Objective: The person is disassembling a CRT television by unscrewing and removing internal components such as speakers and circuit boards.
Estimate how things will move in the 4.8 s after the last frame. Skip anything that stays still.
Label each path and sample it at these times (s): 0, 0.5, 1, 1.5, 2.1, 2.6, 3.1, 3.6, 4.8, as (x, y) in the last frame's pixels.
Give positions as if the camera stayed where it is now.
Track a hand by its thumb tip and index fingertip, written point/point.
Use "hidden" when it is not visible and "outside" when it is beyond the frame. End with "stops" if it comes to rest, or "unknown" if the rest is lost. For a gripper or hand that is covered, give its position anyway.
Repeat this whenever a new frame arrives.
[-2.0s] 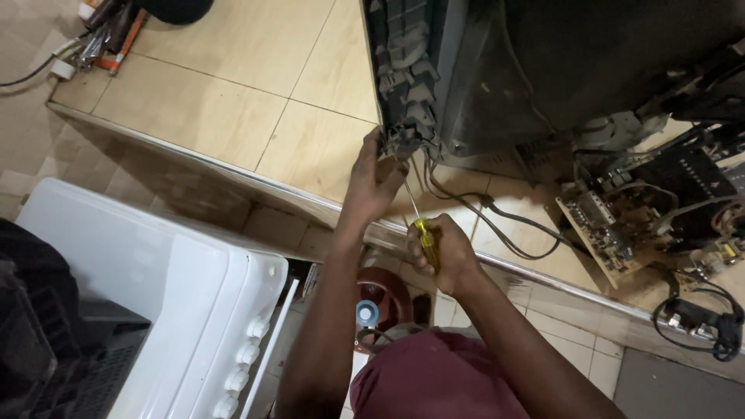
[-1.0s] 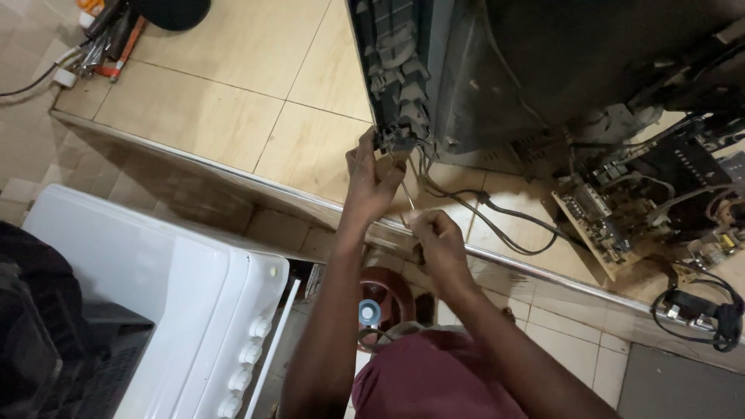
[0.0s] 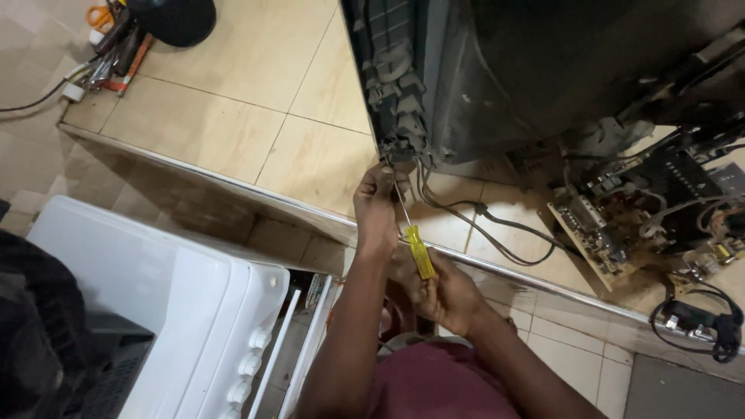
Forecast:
yellow-handled screwdriver: (412, 233) (415, 231) (451, 246) (472, 250) (528, 266) (539, 273) (543, 280) (535, 282) (537, 289)
left hand: (387, 171)/(391, 170) (381, 162)/(387, 158) (381, 165)/(384, 163) (383, 158)/(386, 162) (376, 155)/(386, 148) (385, 160)/(394, 150) (382, 163)/(389, 159) (383, 168)/(385, 169) (385, 159)/(392, 159)
right hand: (431, 237)/(414, 277) (431, 237)/(422, 264) (460, 264)/(463, 276) (485, 270)/(482, 278) (544, 294)/(539, 289) (562, 298)/(557, 297) (563, 304)/(560, 304) (554, 306)/(555, 308) (558, 314)/(549, 311)

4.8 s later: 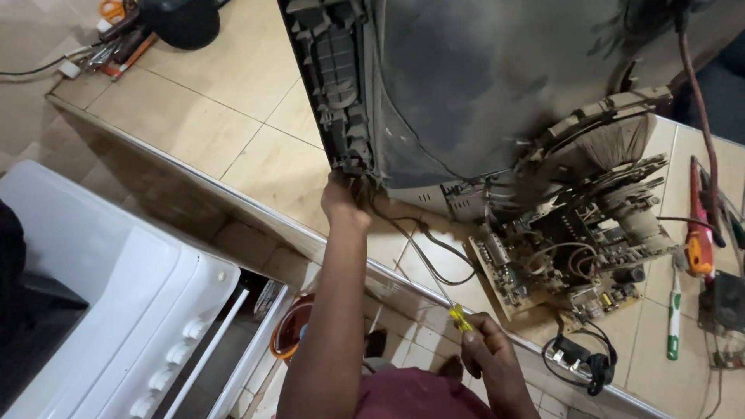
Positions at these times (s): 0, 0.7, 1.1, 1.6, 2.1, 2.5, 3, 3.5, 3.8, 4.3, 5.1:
yellow-handled screwdriver: (452, 306) (461, 304) (457, 302) (466, 302) (564, 395) (668, 408) outside outside outside outside hidden
left hand: (340, 171)/(346, 172) (341, 173)/(349, 167) (339, 174)/(345, 174) (320, 206)/(338, 203) (526, 349)/(525, 355) (612, 394)/(619, 394) (557, 354)/(559, 359) (527, 336)/(533, 339) (522, 334)/(528, 338) (512, 331)/(517, 333) (382, 233)/(384, 236)
right hand: (465, 330)/(460, 327) (475, 330)/(470, 327) (471, 327)/(463, 323) (481, 323)/(468, 320) (525, 357)/(532, 344) outside outside outside outside outside (617, 344)/(638, 388)

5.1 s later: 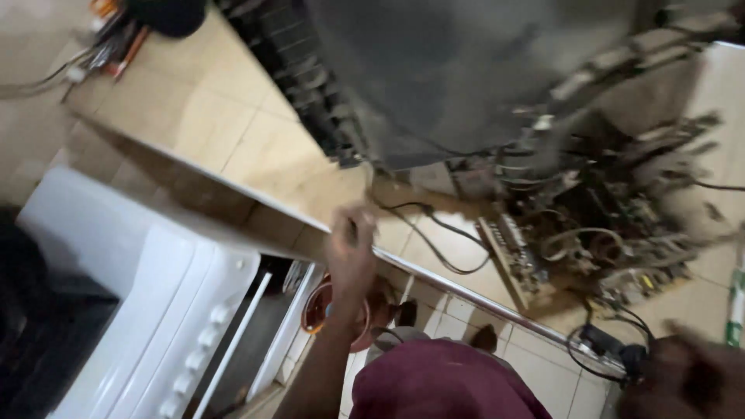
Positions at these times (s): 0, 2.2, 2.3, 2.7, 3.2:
small power switch board with cable: (352, 157) (367, 385) (404, 390) (544, 408) outside
coiled black power cord with plug: (609, 345) (609, 345) (609, 345) (636, 342) outside
left hand: (368, 217)/(373, 220) (321, 332)/(308, 349) (381, 321)/(364, 341) outside/(581, 406) outside
right hand: (634, 333)/(653, 387) (484, 361)/(497, 344) (509, 375)/(538, 353) (594, 371)/(624, 334) outside

